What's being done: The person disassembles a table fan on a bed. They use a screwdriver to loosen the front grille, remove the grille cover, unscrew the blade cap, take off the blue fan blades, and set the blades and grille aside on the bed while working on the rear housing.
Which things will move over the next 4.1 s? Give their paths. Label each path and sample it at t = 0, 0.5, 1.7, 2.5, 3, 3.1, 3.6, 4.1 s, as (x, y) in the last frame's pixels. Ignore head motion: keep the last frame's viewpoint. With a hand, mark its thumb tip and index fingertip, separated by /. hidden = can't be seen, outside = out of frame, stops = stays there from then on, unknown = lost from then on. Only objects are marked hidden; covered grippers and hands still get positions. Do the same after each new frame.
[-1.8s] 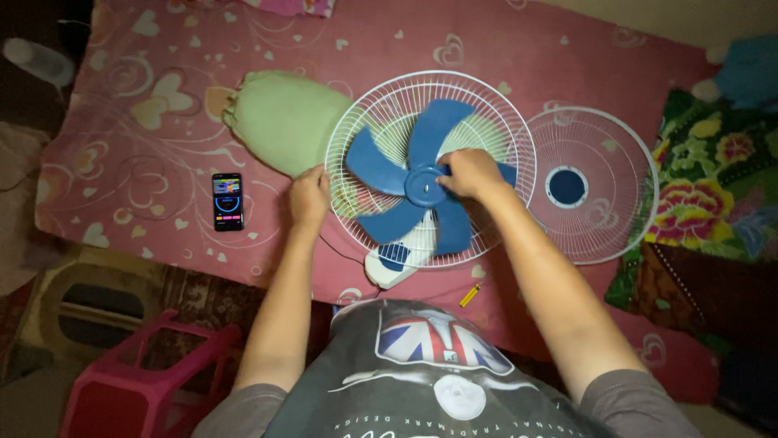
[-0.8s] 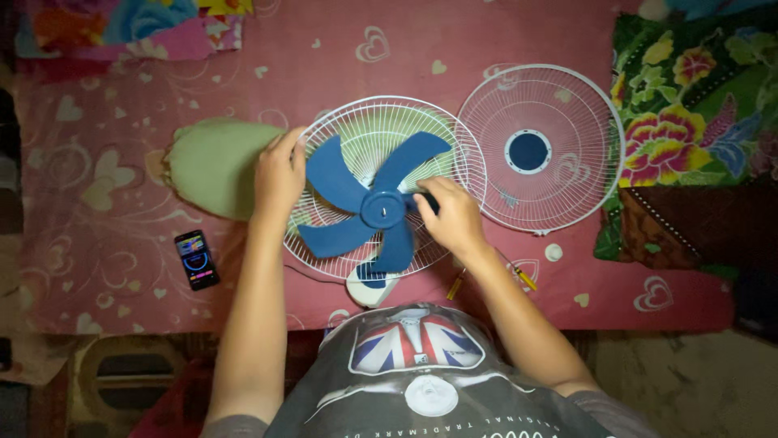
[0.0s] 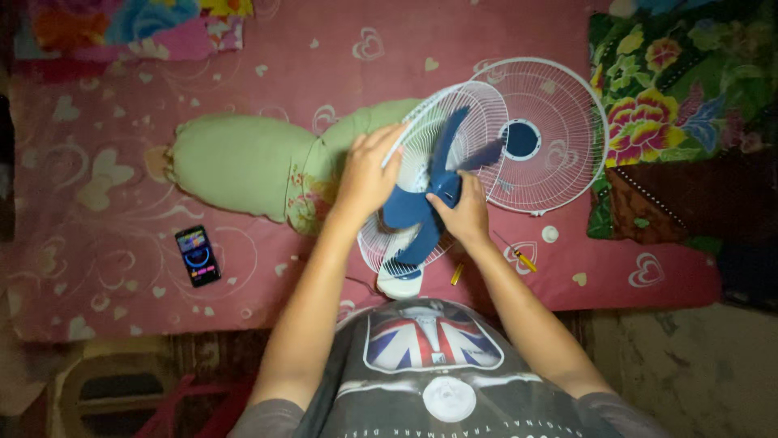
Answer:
blue five-blade fan propeller: (442, 190) (464, 206) (420, 190) (388, 173) (375, 166) (371, 171) (355, 173) (327, 175)
white table fan body with rear grille: (423, 183) (441, 190) (403, 191) (370, 175) (348, 159) (350, 158) (323, 156) (323, 156)
left hand: (399, 149)/(406, 123) (438, 183)/(446, 156) (341, 164)/(344, 140) (300, 129)/(303, 103) (275, 166)/(276, 130) (269, 165)/(271, 130) (273, 177)/(263, 153) (329, 206)/(306, 180)
right hand: (426, 195)/(458, 167) (449, 215)/(480, 183) (400, 205)/(436, 168) (369, 188)/(403, 147) (361, 187)/(388, 138) (359, 192)/(379, 144) (351, 197)/(359, 150) (357, 218)/(345, 178)

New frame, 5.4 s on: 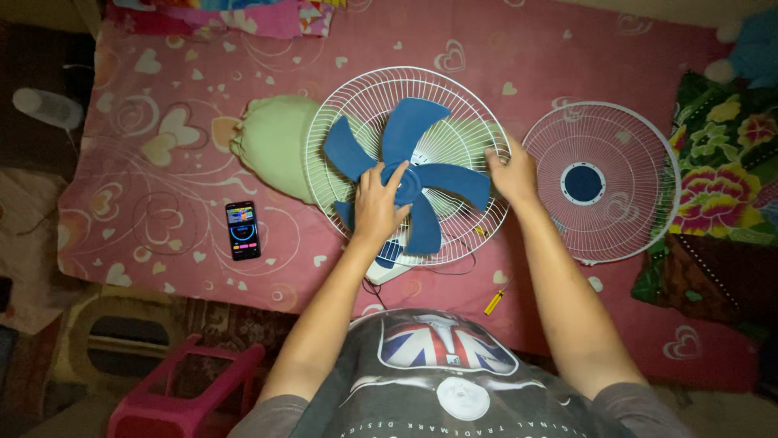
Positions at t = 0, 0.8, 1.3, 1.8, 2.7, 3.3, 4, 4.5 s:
left hand: (408, 209)/(406, 162) (409, 211)/(408, 166) (410, 211)/(405, 166) (414, 213)/(411, 164) (417, 211)/(412, 166) (410, 196)/(392, 165) (409, 194)/(391, 165) (401, 194)/(391, 166)
right hand: (486, 149)/(496, 130) (491, 152)/(489, 153) (506, 156)/(522, 139) (420, 167)/(412, 165) (419, 184)/(421, 166) stops

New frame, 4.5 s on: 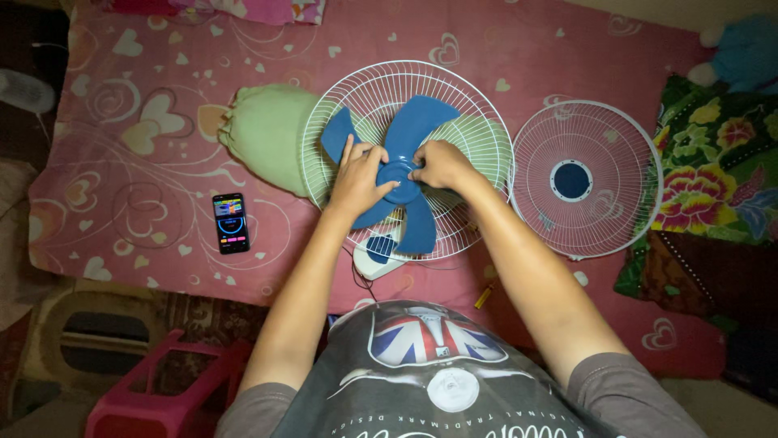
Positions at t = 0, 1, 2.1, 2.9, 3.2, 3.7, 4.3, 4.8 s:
blue five-blade fan propeller: (397, 181) (433, 217) (516, 317) (518, 311) (515, 308) (528, 318) (553, 326) (559, 320)
left hand: (395, 187)/(386, 159) (378, 210)/(383, 196) (497, 331)/(493, 312) (490, 322)/(488, 298) (491, 319)/(490, 297) (513, 334)/(511, 313) (528, 340)/(529, 317) (540, 335)/(539, 314)
right hand: (409, 181)/(415, 162) (452, 230)/(460, 216) (553, 345)/(550, 337) (547, 327)/(559, 307) (546, 317)/(551, 299) (549, 320)/(553, 301) (585, 329)/(591, 316) (589, 319)/(593, 305)

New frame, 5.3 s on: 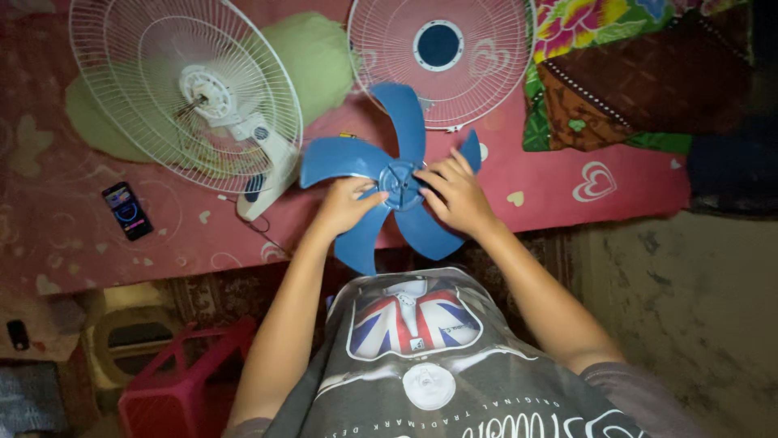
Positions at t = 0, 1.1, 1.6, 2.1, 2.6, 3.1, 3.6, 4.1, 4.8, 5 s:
blue five-blade fan propeller: (400, 185) (484, 171) (470, 172) stops
white table fan body with rear grille: (209, 95) (209, 95) (209, 95) (209, 95) (209, 95) (211, 99) (213, 99) (215, 102) (221, 106) (223, 105)
left hand: (388, 195)/(386, 182) (401, 227)/(396, 195) (317, 223)/(293, 198) (209, 170)/(188, 145) (209, 136)/(202, 111) (224, 129)/(213, 109) (225, 128)/(219, 113) (224, 128)/(220, 113) (241, 133)/(221, 114) (243, 129)/(222, 114)
right hand: (422, 191)/(416, 173) (500, 188)/(491, 168) (402, 174)/(400, 153) (275, 143)/(268, 131) (257, 123)/(252, 109) (249, 127)/(241, 111) (253, 130)/(242, 114) (248, 129)/(244, 115) (247, 123)/(249, 117) (251, 130)/(252, 122)

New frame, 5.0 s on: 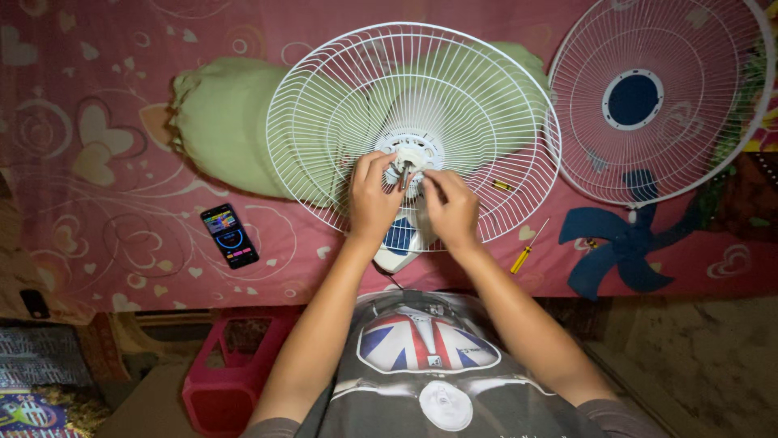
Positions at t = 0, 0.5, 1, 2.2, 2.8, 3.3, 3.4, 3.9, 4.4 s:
white table fan body with rear grille: (410, 156) (412, 151) (408, 153) (409, 153) (410, 151) (409, 148) (410, 146) (411, 143) (399, 142)
left hand: (412, 175)/(392, 155) (415, 170)/(394, 153) (417, 166)/(392, 151) (421, 167)/(395, 143) (422, 168)/(396, 142) (395, 189)/(389, 156) (385, 195)/(381, 162) (305, 149)/(266, 107) (432, 247)/(414, 216)
right hand: (426, 180)/(427, 170) (422, 200)/(425, 162) (425, 195)/(423, 158) (430, 184)/(421, 148) (429, 186)/(430, 148) (432, 193)/(427, 159) (440, 199)/(435, 167) (527, 175)/(541, 142) (552, 215)/(548, 199)

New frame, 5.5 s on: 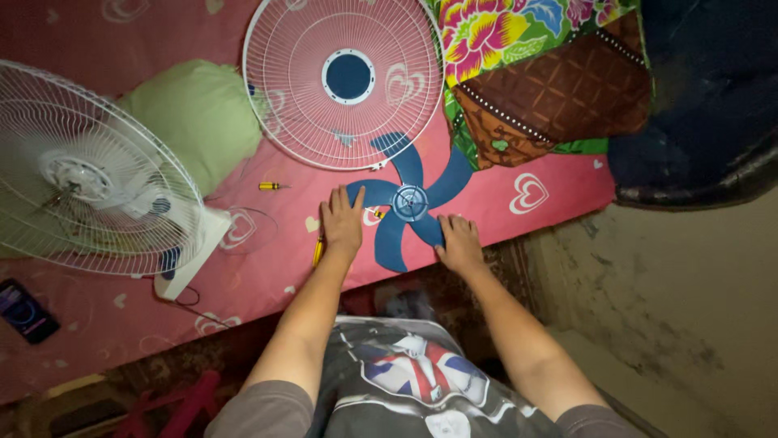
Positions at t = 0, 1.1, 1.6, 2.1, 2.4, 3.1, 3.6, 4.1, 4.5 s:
blue five-blade fan propeller: (411, 202) (305, 208) (175, 198) (51, 207) (38, 210) (20, 214) (71, 222) (80, 196) (90, 192)
left hand: (355, 214)/(362, 180) (227, 254)/(228, 229) (116, 291)/(78, 259) outside outside outside (50, 234)/(42, 208) (70, 200)/(30, 196) (77, 195)/(32, 190)
right hand: (432, 244)/(437, 207) (373, 242)/(349, 197) (259, 218)/(224, 173) (127, 222)/(98, 185) (102, 227)/(75, 200) (94, 255)/(45, 195) (93, 249)/(93, 250) (95, 219)/(102, 228) (112, 218)/(113, 212)

